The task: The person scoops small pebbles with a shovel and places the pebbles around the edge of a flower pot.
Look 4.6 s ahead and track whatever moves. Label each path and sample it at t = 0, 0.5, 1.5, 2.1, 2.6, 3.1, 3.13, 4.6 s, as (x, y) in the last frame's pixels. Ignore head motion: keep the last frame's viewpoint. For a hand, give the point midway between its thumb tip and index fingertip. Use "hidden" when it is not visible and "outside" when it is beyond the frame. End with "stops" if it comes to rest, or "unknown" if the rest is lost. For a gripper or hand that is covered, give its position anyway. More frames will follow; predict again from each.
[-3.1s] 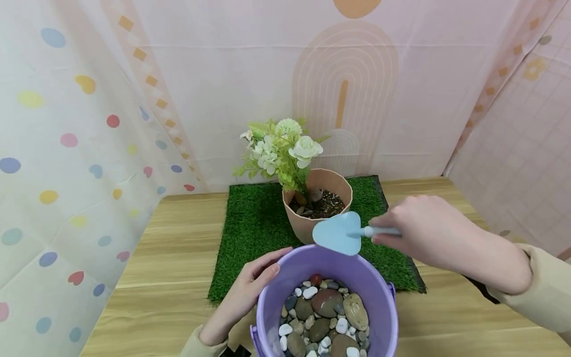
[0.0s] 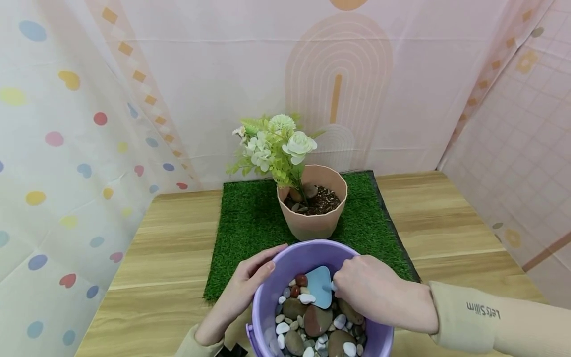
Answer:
light blue plastic shovel: (323, 287) (323, 288) (309, 298) (324, 295) (334, 285) (344, 262) (345, 260) (341, 191)
scoop of red and cream pebbles: (300, 286) (299, 286) (281, 299) (295, 295) (304, 282) (315, 258) (315, 256) (327, 189)
right hand: (330, 293) (325, 295) (316, 302) (331, 294) (343, 283) (355, 262) (356, 260) (343, 193)

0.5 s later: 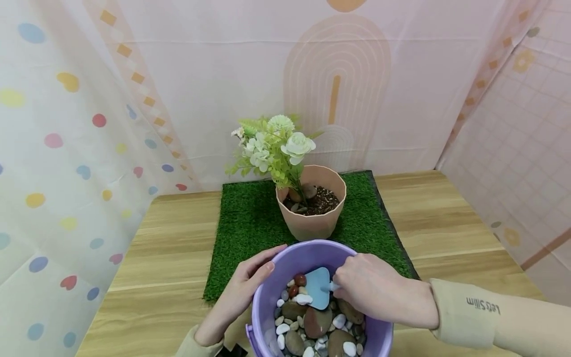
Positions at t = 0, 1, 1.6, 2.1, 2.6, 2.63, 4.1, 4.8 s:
light blue plastic shovel: (322, 288) (308, 298) (323, 294) (333, 285) (343, 262) (344, 260) (340, 191) (332, 191)
scoop of red and cream pebbles: (298, 286) (280, 299) (294, 295) (303, 282) (314, 258) (314, 256) (326, 189) (317, 191)
right hand: (324, 295) (315, 302) (330, 294) (342, 283) (354, 262) (355, 260) (341, 193) (328, 192)

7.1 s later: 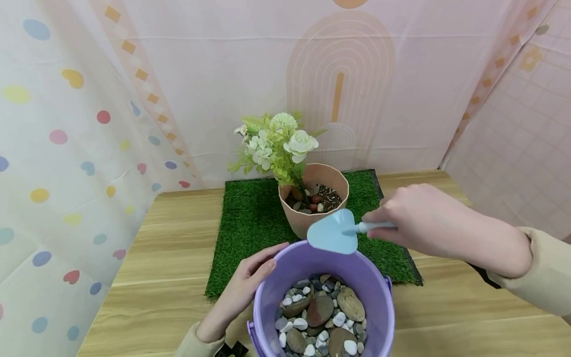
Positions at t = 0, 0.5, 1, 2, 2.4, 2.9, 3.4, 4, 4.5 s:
light blue plastic shovel: (340, 232) (341, 278) (347, 324) (341, 330) stops
right hand: (356, 235) (356, 279) (360, 318) (330, 325) (336, 318) (334, 310) (343, 319) (345, 320) (346, 315)

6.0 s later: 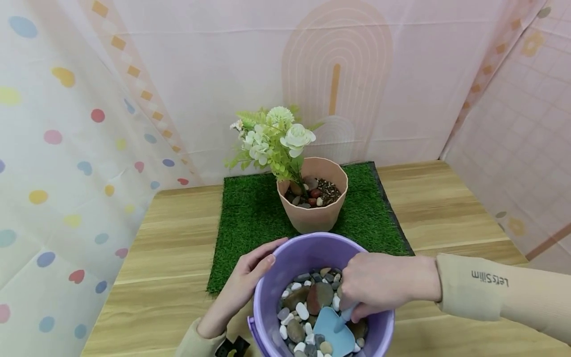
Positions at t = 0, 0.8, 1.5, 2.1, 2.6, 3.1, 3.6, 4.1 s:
light blue plastic shovel: (335, 328) (331, 329) (327, 328) (322, 318) (327, 293) (339, 250) (345, 205) (342, 184)
scoop of white, gray and tan pebbles: (318, 347) (317, 346) (310, 344) (301, 333) (305, 303) (314, 254) (324, 202) (324, 180)
right hand: (342, 317) (339, 317) (334, 317) (326, 306) (336, 283) (347, 247) (351, 207) (341, 188)

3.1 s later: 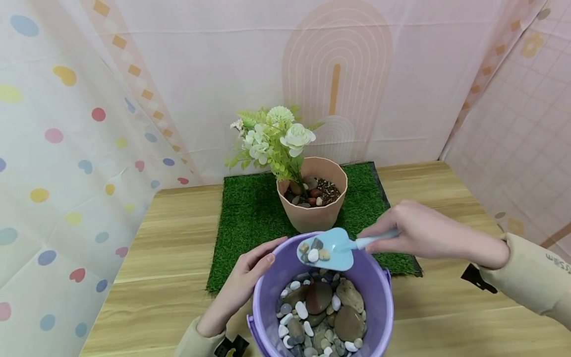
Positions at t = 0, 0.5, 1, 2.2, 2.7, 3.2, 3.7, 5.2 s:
light blue plastic shovel: (338, 248) (344, 204) (342, 183) (333, 177) (327, 178) (340, 175) (346, 201) (345, 321)
scoop of white, gray and tan pebbles: (313, 252) (324, 201) (324, 179) (324, 179) (326, 190) stops
right hand: (346, 245) (350, 206) (341, 187) (335, 177) (327, 178) (347, 181) (353, 209) (348, 305)

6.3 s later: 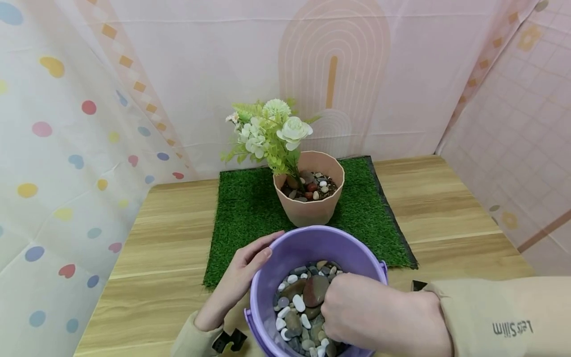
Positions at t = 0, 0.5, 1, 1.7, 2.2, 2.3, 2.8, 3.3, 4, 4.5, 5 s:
light blue plastic shovel: hidden hidden hidden (342, 324) (339, 320) (339, 320) (337, 321) (334, 319) (332, 321) stops
right hand: (331, 325) (329, 324) (333, 327) (332, 305) (344, 311) (344, 312) (344, 310) (339, 311) stops

